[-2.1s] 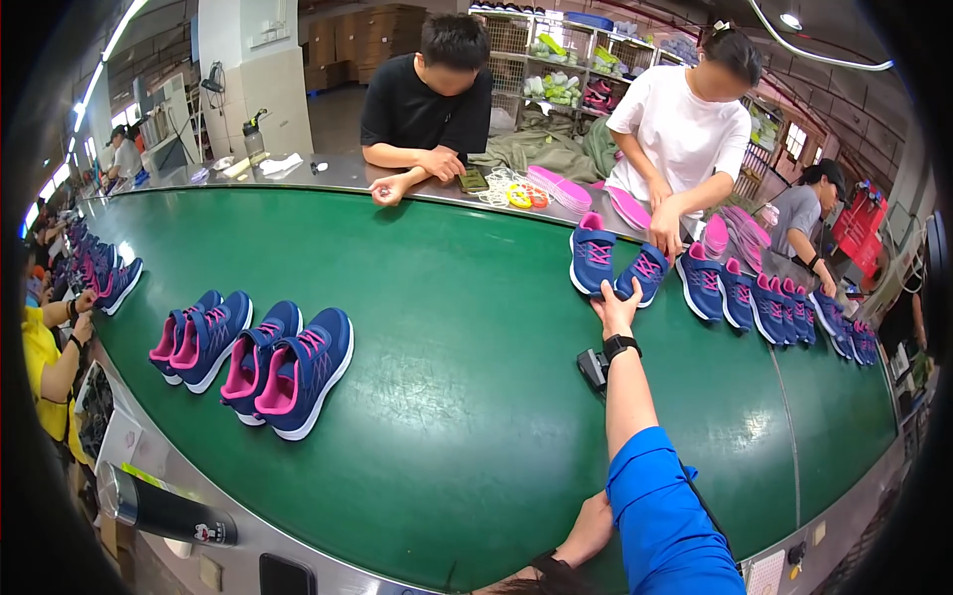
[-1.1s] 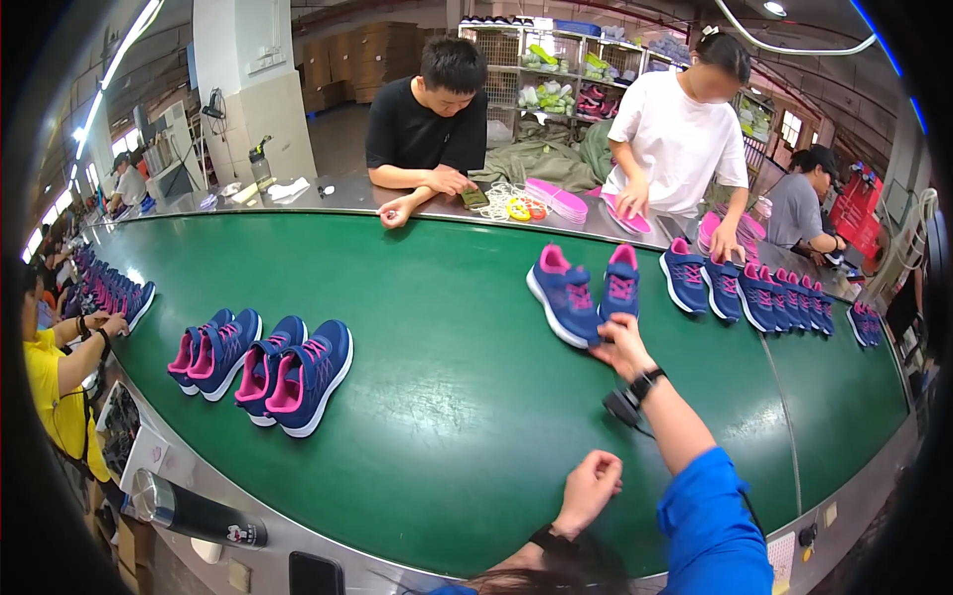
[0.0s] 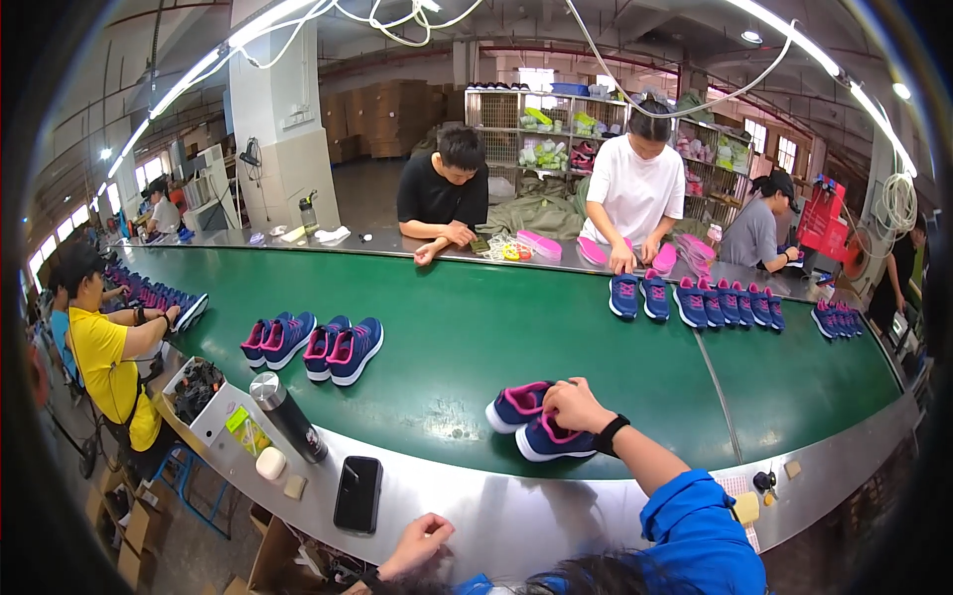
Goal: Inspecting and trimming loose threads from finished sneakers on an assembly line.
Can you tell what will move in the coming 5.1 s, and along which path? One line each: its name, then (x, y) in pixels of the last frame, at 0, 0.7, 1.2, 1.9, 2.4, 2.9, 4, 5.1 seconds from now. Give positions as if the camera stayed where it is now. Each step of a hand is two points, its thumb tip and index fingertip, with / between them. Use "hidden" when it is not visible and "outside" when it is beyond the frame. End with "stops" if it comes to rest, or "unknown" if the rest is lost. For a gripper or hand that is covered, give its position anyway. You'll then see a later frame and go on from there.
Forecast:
navy and pink sneaker: (558, 436) (565, 484) (594, 487) (602, 505) (589, 511) (578, 516) (451, 360) (451, 360)
navy and pink sneaker: (520, 405) (515, 490) (524, 496) (514, 513) (528, 516) (528, 512) (405, 355) (405, 355)
left hand: (453, 527)/(453, 528) (508, 527)/(502, 503) (509, 552)/(516, 516) (490, 559)/(489, 514) (505, 536)/(495, 517) (524, 542)/(513, 516) (490, 375)/(474, 346) (623, 414)/(627, 418)
right hand: (560, 415)/(552, 414) (580, 507)/(585, 492) (607, 534)/(597, 502) (619, 547)/(635, 506) (621, 523)/(619, 506) (621, 529)/(613, 527) (611, 526)/(607, 525) (607, 308)/(628, 303)

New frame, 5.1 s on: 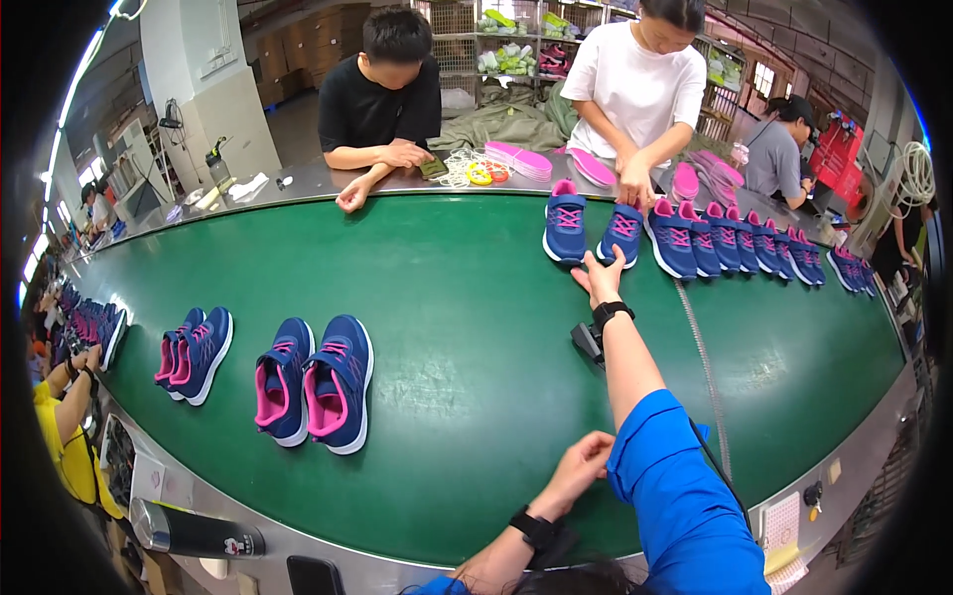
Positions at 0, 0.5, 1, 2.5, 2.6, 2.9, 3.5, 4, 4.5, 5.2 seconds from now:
navy and pink sneaker: (564, 225) (561, 224) (569, 253) outside (642, 593) (662, 575) (706, 558) (714, 570) (717, 573) (684, 574)
navy and pink sneaker: (621, 235) (621, 232) (607, 237) (553, 567) (552, 564) (561, 591) (599, 592) outside outside (626, 593)
left hand: (612, 443)/(618, 444) (610, 437)/(615, 441) (604, 425)/(608, 429) outside/(510, 585) outside/(510, 585) outside outside outside outside outside
right hand: (584, 253)/(613, 244) (570, 242)/(608, 238) (588, 280)/(604, 267) outside/(663, 557) (649, 593)/(663, 550) (682, 572)/(663, 561) (724, 573)/(716, 538) outside/(745, 565) outside/(755, 557) (732, 577)/(718, 565)

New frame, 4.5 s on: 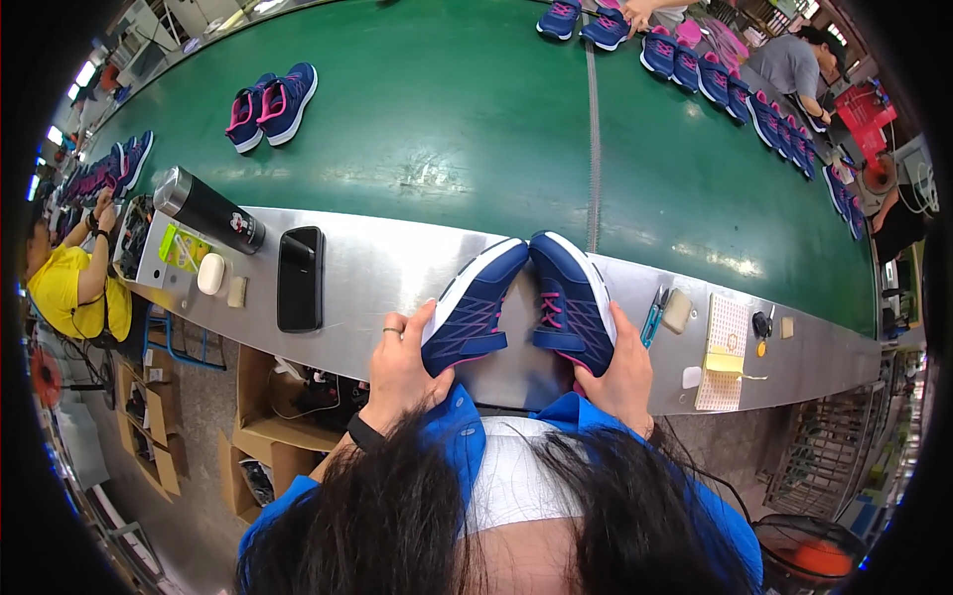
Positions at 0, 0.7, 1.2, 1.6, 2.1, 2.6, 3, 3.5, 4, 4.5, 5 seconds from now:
navy and pink sneaker: (570, 303) (543, 303) (551, 301) (461, 189) (362, 82) stops
navy and pink sneaker: (472, 306) (475, 291) (487, 278) (379, 167) (299, 91) stops
navy and pink sneaker: (658, 54) (658, 54) (658, 54) (658, 54) (658, 54) (658, 54) (658, 54) (623, 20) (608, 15) (592, 15) (644, 155)
navy and pink sneaker: (685, 67) (685, 67) (685, 67) (685, 67) (685, 67) (685, 67) (685, 67) (665, 47) (653, 42) (641, 42) (634, 128)
left hand: (444, 366)/(430, 306) (467, 329)/(433, 285) (534, 406)/(525, 360) (438, 238)/(398, 195) (493, 181)/(488, 168) (592, 160)/(594, 160) (609, 185)/(610, 189) (622, 180)/(619, 182) (618, 173)/(614, 174) (603, 161)/(601, 169) (542, 134)/(534, 136)
right hand: (581, 363)/(616, 304) (591, 324)/(583, 313) (570, 340)/(576, 328) (550, 346)/(541, 344) (543, 330)/(537, 329) (617, 114)/(619, 102) (634, 63)/(659, 68) (635, 48)/(662, 62) (624, 45)/(644, 54) (615, 62)/(634, 63) (686, 171)/(692, 163)

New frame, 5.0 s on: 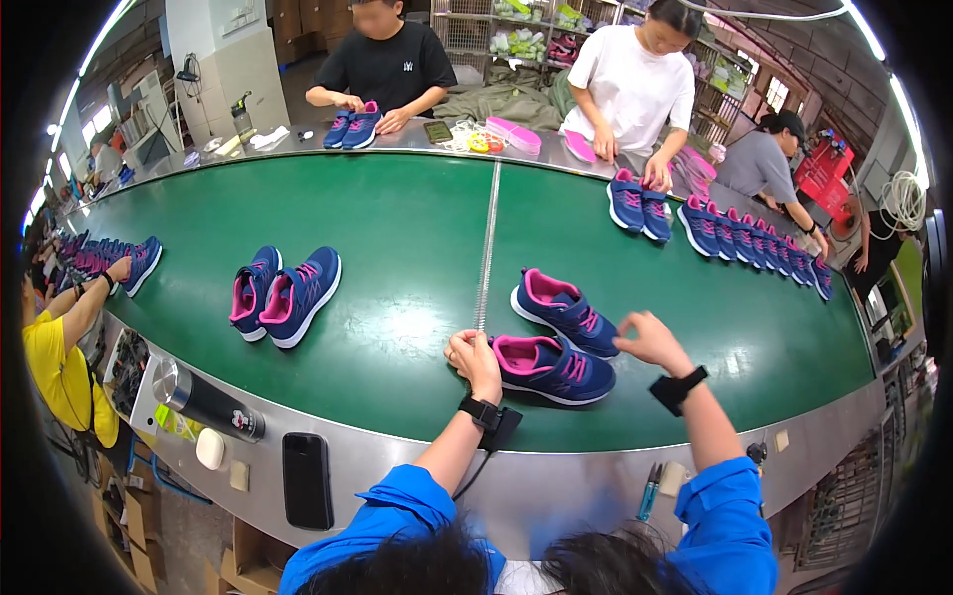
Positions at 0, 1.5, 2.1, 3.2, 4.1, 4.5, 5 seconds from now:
navy and pink sneaker: (551, 370) (566, 471) (593, 483) (592, 491) (579, 494) (548, 420) (443, 309)
navy and pink sneaker: (566, 311) (492, 469) (482, 492) (535, 506) (517, 484) (471, 402) (388, 315)
left hand: (477, 333)/(471, 334) (481, 531)/(488, 491) (453, 556)/(436, 499) (511, 550)/(503, 513) (574, 577)/(568, 544) (552, 486)/(514, 434) (531, 387)/(523, 382)
right hand: (618, 344)/(625, 333) (588, 487)/(568, 471) (618, 523)/(631, 469) (632, 505)/(612, 491) (615, 502)/(617, 515) (611, 511)/(608, 518) (607, 504)/(603, 510)

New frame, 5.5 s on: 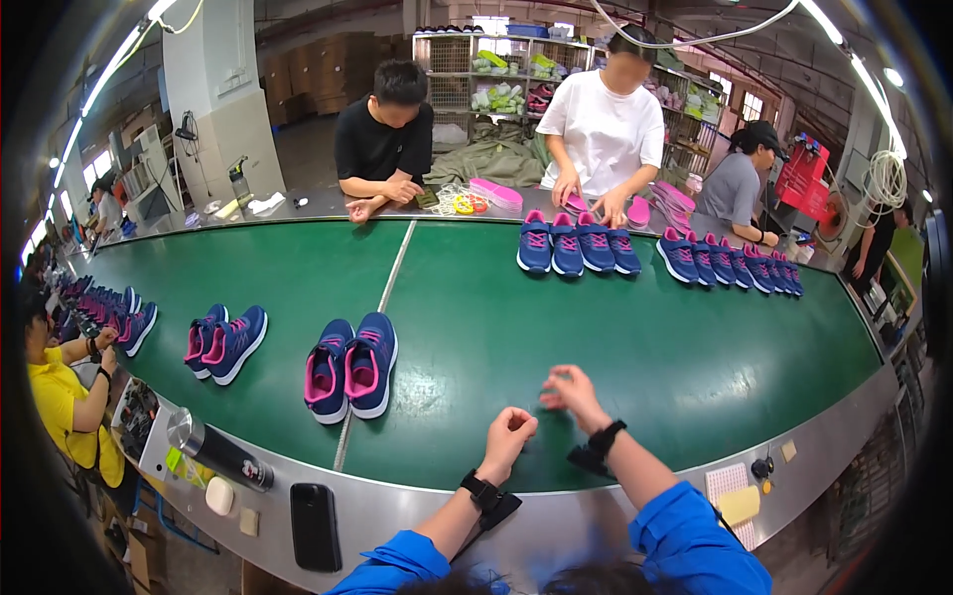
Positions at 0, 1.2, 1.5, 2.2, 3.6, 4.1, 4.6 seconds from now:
navy and pink sneaker: (535, 242) (597, 422) (604, 465) (631, 478) (666, 552) stops
navy and pink sneaker: (566, 245) (609, 373) (597, 390) (650, 447) (631, 523) (638, 511) (661, 518)
left hand: (535, 422)/(531, 422) (534, 398)/(532, 375) (531, 414)/(548, 380) (582, 457)/(606, 428) (619, 547)/(615, 540) (628, 544)/(628, 530) (637, 541)/(635, 529)
right hand: (550, 378)/(551, 372) (646, 418)/(638, 394) (658, 443)/(641, 419) (677, 484)/(674, 457) (613, 486)/(629, 500) (690, 442)/(695, 465) (642, 431)/(651, 461)

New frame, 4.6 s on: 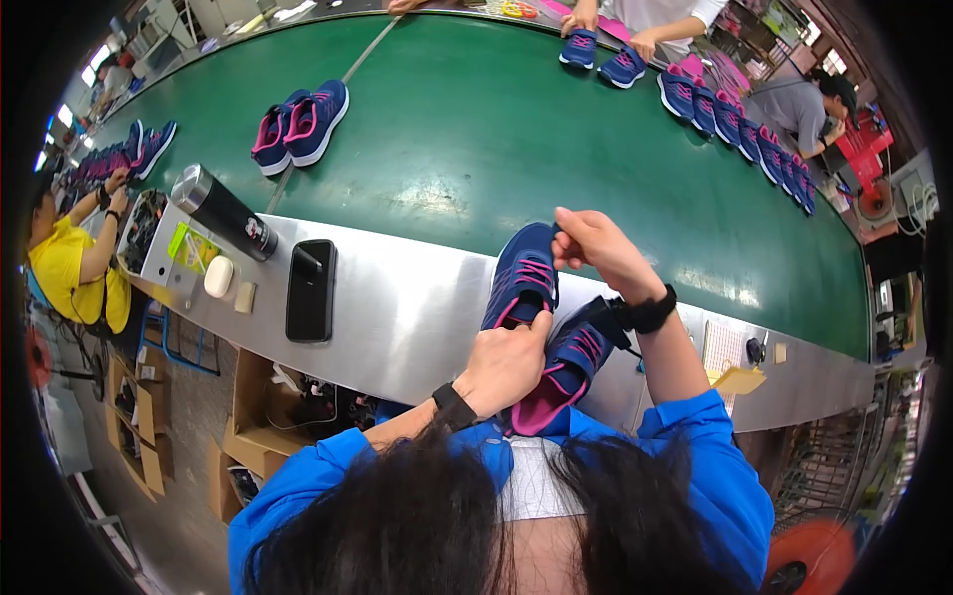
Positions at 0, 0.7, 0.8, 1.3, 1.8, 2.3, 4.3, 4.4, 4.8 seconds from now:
navy and pink sneaker: (567, 366) (567, 366) (567, 366) (567, 366) (578, 336) (586, 307) (527, 277) (513, 263) (357, 107)
navy and pink sneaker: (521, 283) (523, 264) (523, 264) (516, 303) (500, 304) (483, 286) (475, 234) (462, 219) (314, 113)
left hand: (535, 342)/(536, 326) (538, 345)/(546, 320) (537, 343)/(545, 319) (490, 320)/(471, 300) (489, 355)/(497, 319) (463, 367)/(464, 305) (491, 339)/(485, 293) (480, 324)/(472, 276) (312, 114)/(312, 73)
right hand: (559, 208)/(564, 247) (482, 326)/(505, 308) (481, 331)/(504, 315) (587, 385)/(615, 392) (605, 354)/(600, 336) (618, 331)/(597, 306) (558, 384)/(551, 354) (554, 387)/(548, 356) (557, 383)/(549, 362)

